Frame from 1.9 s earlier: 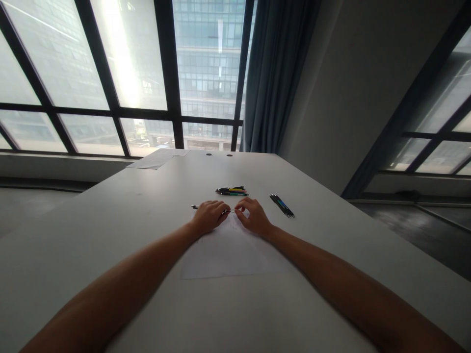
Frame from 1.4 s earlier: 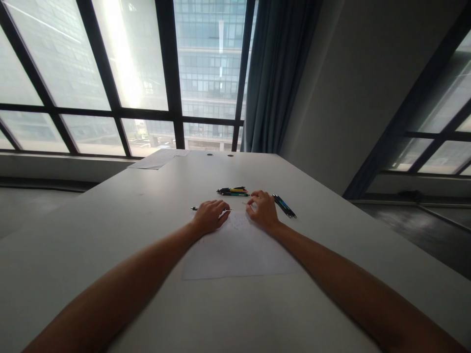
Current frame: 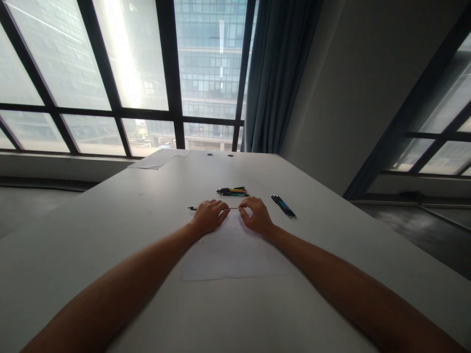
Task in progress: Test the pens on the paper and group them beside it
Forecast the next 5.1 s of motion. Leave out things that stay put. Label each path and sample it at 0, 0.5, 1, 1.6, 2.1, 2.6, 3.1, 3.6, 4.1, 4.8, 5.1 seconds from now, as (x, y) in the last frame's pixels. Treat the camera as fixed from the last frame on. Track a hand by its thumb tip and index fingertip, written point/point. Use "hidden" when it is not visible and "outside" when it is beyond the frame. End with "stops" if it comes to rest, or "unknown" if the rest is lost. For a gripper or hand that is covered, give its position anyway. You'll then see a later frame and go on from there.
thin pen refill: (233, 208) (232, 207) (234, 205) (235, 203) (237, 203) (244, 208) (244, 207) (244, 207) (241, 198) (231, 203) hidden
left hand: (229, 210)/(227, 210) (227, 209)/(225, 209) (226, 207)/(224, 207) (225, 206)/(223, 209) (223, 205)/(222, 202) (219, 210)/(227, 203) (218, 212)/(229, 203) (222, 214)/(231, 210) (221, 204)/(224, 203) stops
right hand: (242, 208)/(240, 210) (242, 207)/(241, 207) (244, 205)/(243, 206) (247, 202)/(245, 203) (247, 204)/(246, 205) (251, 208)/(251, 208) (258, 200)/(254, 199) (249, 206)/(249, 207) (252, 200)/(249, 202) (246, 206)/(237, 198) (251, 204)/(248, 201)

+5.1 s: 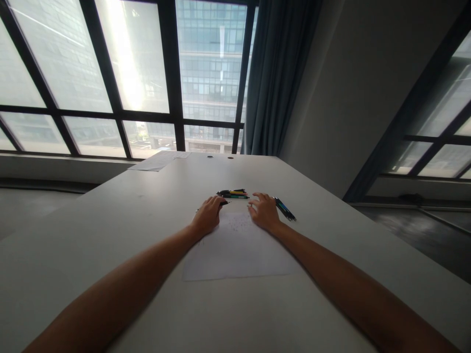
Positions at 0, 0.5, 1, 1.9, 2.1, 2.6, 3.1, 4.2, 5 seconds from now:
left hand: (220, 206)/(227, 203) (221, 208)/(227, 206) (223, 209)/(229, 207) (223, 211)/(231, 208) stops
right hand: (250, 205)/(248, 203) (249, 208)/(247, 209) (241, 206)/(238, 208) (241, 207)/(239, 210) (238, 208)/(236, 211) (242, 209)/(240, 211) (235, 211)/(234, 212) (241, 207)/(238, 207) (236, 210)/(234, 211)

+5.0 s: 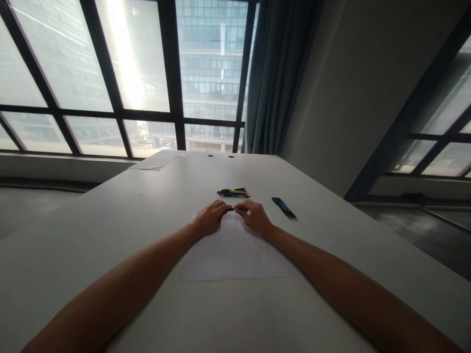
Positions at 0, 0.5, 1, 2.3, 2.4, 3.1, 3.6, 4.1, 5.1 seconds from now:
white pen with black grip: (216, 210) (217, 211) (217, 211) (218, 211) (218, 210) (219, 210) (234, 205) (251, 207) (257, 204)
left hand: (226, 212)/(235, 209) (227, 213)/(236, 209) (227, 213)/(236, 210) (226, 213)/(235, 210) (227, 213)/(236, 210) (227, 214)/(237, 210) (226, 208)/(229, 205) (223, 209)/(223, 212) (223, 211)/(224, 215)
right hand: (237, 209)/(235, 210) (236, 212)/(235, 210) (235, 211)/(232, 211) (236, 210)/(236, 212) (235, 211)/(235, 212) (235, 210)/(237, 215) (241, 204)/(239, 201) (233, 217)/(242, 214) (245, 196)/(247, 205)

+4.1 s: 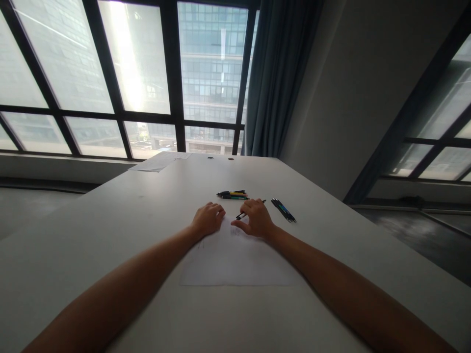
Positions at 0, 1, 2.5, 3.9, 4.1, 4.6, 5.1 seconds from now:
white pen with black grip: (251, 210) (257, 206) (249, 213) (282, 198) (282, 212) (282, 210) hidden
right hand: (233, 220)/(242, 216) (245, 199)/(247, 208) (231, 220)/(235, 222) (277, 191)/(279, 185) (288, 196)/(287, 194) (280, 212)/(281, 197) (277, 206)/(287, 206)

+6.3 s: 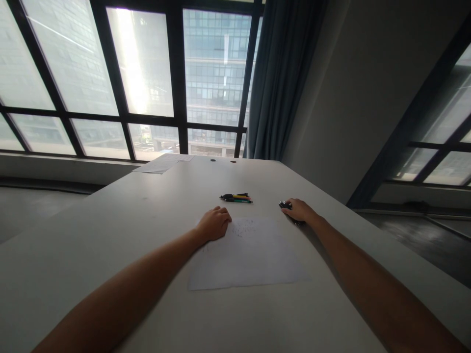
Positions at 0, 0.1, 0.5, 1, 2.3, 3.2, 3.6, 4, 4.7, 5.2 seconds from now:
teal pen with black grip: (239, 202) (239, 202) (239, 202) (239, 205) (236, 213) (237, 207) (236, 208) (227, 215) stops
right hand: (281, 209)/(285, 203) (283, 209)/(286, 204) (261, 200)/(260, 198) (252, 207)/(250, 207) (244, 213)/(242, 210) (251, 207)/(251, 217) (249, 207)/(249, 218) (241, 213)/(241, 224) (239, 219)/(237, 218) (239, 217)/(240, 218)

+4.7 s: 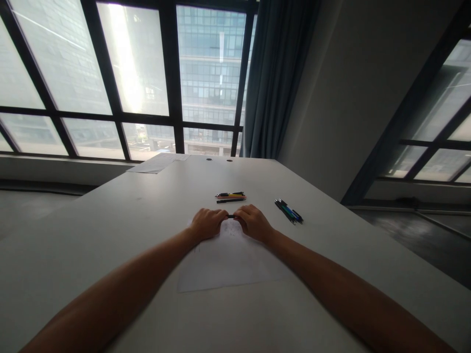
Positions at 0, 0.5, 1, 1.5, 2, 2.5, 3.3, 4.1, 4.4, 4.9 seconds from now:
right hand: (234, 218)/(231, 217) (233, 216)/(235, 217) (234, 217)/(236, 214) (235, 215)/(236, 216) (243, 212)/(243, 213) (243, 215)/(241, 214) (234, 215)/(233, 214) (252, 210)/(250, 211) (254, 209)/(253, 211) (233, 216)/(232, 213)

